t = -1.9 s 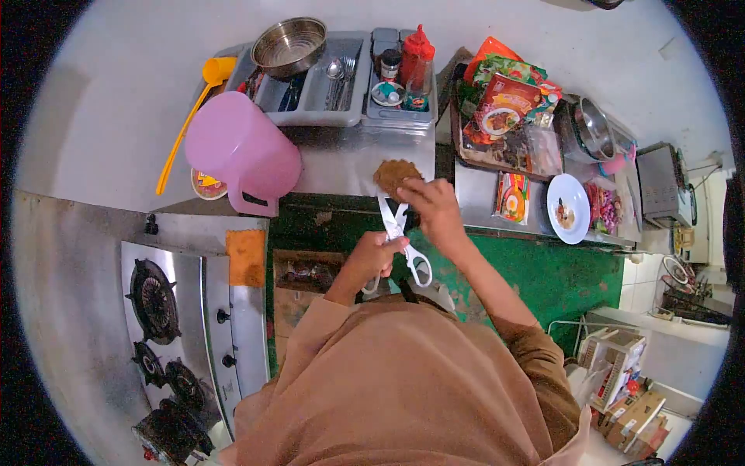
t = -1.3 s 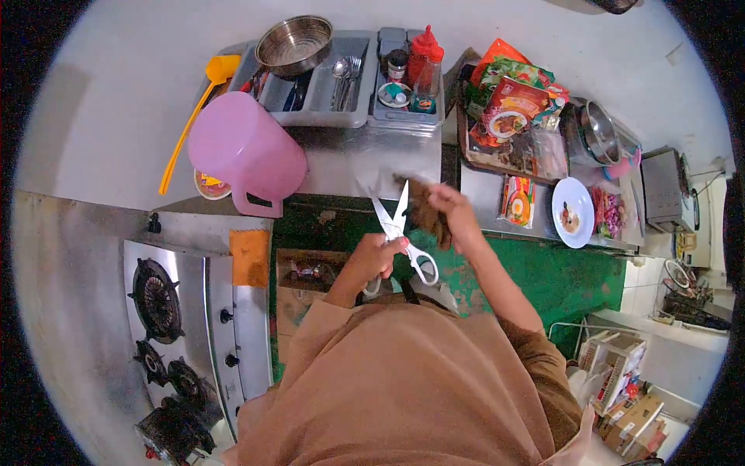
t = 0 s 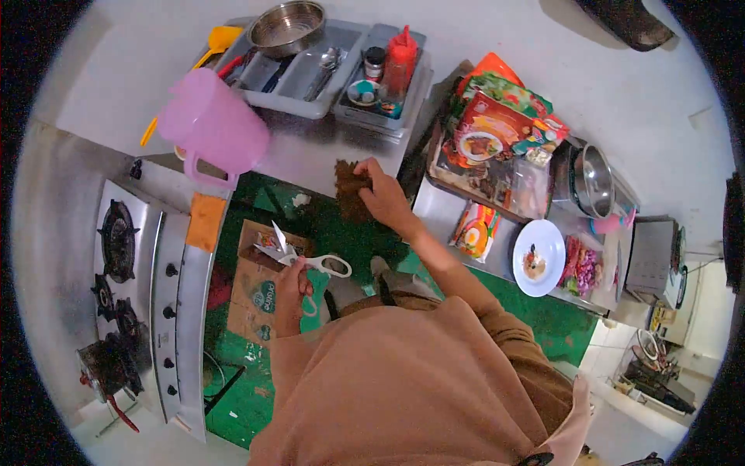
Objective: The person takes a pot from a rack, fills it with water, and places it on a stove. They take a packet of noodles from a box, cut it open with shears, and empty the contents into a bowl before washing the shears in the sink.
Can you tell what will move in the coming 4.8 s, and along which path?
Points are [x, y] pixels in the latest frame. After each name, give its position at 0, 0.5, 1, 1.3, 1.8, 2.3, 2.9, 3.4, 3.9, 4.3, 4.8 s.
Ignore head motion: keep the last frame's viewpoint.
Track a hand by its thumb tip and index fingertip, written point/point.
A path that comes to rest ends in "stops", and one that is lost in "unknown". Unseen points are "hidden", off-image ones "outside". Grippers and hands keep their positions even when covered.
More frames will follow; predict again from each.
white kitchen shears: [293, 259] [312, 253] [288, 326] [282, 435] outside outside [150, 456] [112, 425] [75, 374] [65, 344] [66, 332]
brown cloth: [352, 191] [425, 215] [421, 219] [400, 281] hidden hidden hidden hidden hidden hidden hidden
left hand: [299, 259]/[306, 270] [320, 253]/[325, 264] [290, 325]/[301, 331] [282, 433]/[294, 433] outside outside [151, 458]/[153, 455] [111, 424]/[112, 421] [73, 373]/[76, 373] [64, 342]/[66, 341] [65, 333]/[66, 331]
right hand: [366, 189]/[366, 171] [435, 211]/[441, 191] [425, 243]/[421, 211] [320, 297]/[307, 282] outside outside [153, 459]/[151, 456] [111, 424]/[110, 422] [71, 366]/[72, 365] [52, 328]/[52, 327] [58, 324]/[55, 321]

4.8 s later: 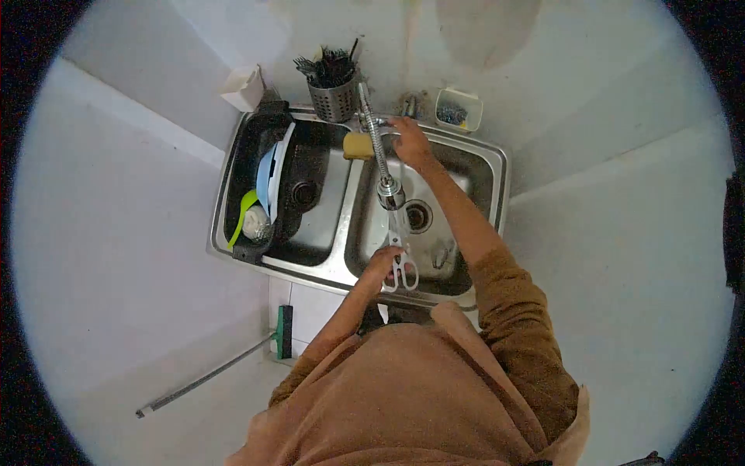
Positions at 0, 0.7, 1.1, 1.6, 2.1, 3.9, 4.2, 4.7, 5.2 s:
white kitchen shears: [397, 248] [404, 253] [403, 255] [406, 256] [404, 246] [398, 256] [412, 257] [425, 266] [423, 252]
yellow and green sponge: [359, 144] [359, 144] [359, 144] [359, 144] [359, 144] [381, 147] [433, 220] [436, 242] [449, 237]
left hand: [398, 250]/[403, 254] [407, 260]/[399, 263] [410, 241]/[412, 250] [404, 228]/[413, 237] [409, 245]/[406, 256] [401, 251]/[393, 252] [419, 252]/[408, 254] [428, 259]/[419, 258] [428, 249]/[419, 257]
right hand: [391, 141]/[394, 118] [421, 270]/[423, 272] [417, 273]/[418, 276] [422, 276]/[423, 272] [459, 163]/[464, 169] [381, 158]/[391, 141] [432, 226]/[439, 210] [441, 245]/[438, 231] [449, 239]/[453, 232]

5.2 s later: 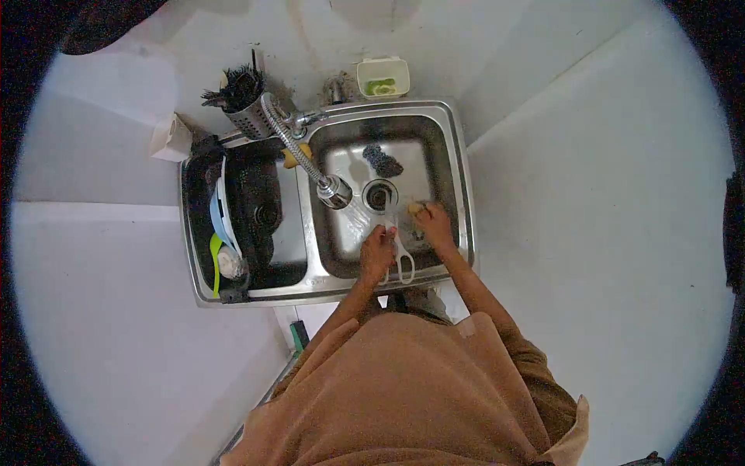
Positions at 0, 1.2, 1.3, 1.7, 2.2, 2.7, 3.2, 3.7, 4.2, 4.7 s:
white kitchen shears: [393, 235] [404, 238] [405, 235] [405, 238] [403, 225] [405, 232] [413, 213] [421, 220] [418, 224] [407, 232]
yellow and green sponge: [416, 210] [430, 207] [420, 230] [426, 183] [409, 208] [420, 209] [423, 222] [433, 224] hidden hidden
left hand: [397, 230]/[392, 240] [412, 236]/[401, 235] [412, 232]/[406, 237] [411, 235]/[403, 247] [406, 224]/[393, 231] [408, 229]/[399, 233] [419, 235]/[409, 209] [427, 227]/[409, 218] [419, 231]/[404, 221] [406, 236]/[395, 230]
right hand: [416, 212]/[418, 204] [431, 207]/[428, 199] [419, 224]/[414, 217] [432, 182]/[433, 172] [414, 212]/[407, 199] [427, 211]/[419, 201] [412, 218]/[425, 212] [433, 212]/[429, 217] [425, 227]/[422, 213] [411, 231]/[401, 219]

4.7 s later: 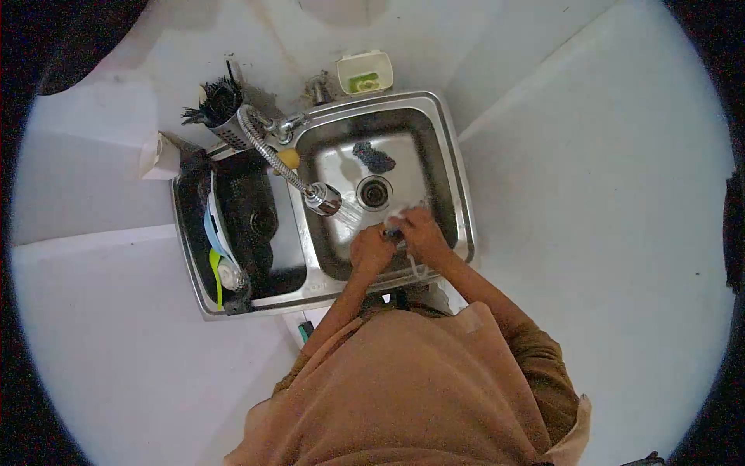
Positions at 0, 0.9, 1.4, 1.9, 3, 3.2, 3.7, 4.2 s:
white kitchen shears: [402, 231] [387, 226] [396, 231] [401, 233] [367, 236] [372, 235] [365, 242] [369, 237]
yellow and green sponge: hidden [410, 228] [410, 216] [410, 205] [359, 81] stops
left hand: [401, 235]/[389, 229] [391, 230]/[377, 226] [392, 224]/[384, 222] [401, 236]/[391, 231] [363, 235]/[367, 242] [368, 234]/[371, 239] [357, 234]/[367, 238] [359, 220]/[373, 216]
right hand: [405, 230]/[394, 219] [416, 234]/[407, 223] [414, 238]/[405, 225] [415, 209]/[407, 194] [353, 226]/[357, 221] [353, 216]/[358, 211] [367, 253]/[366, 245] [372, 258]/[369, 249]

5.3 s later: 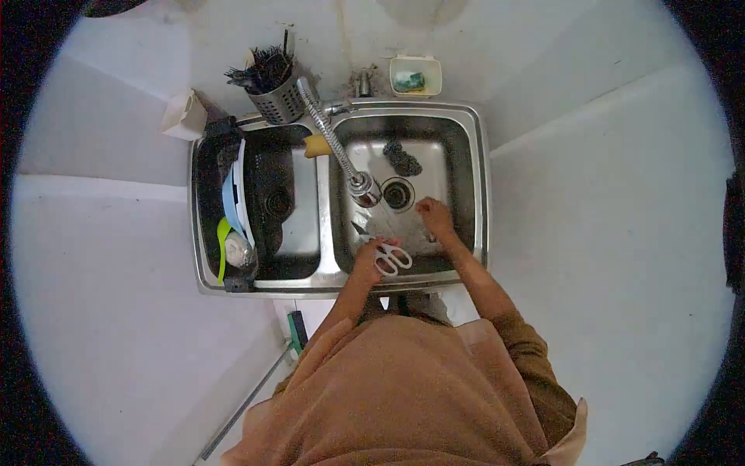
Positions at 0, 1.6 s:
right hand: [416, 208]/[418, 203] [385, 210]/[370, 209]

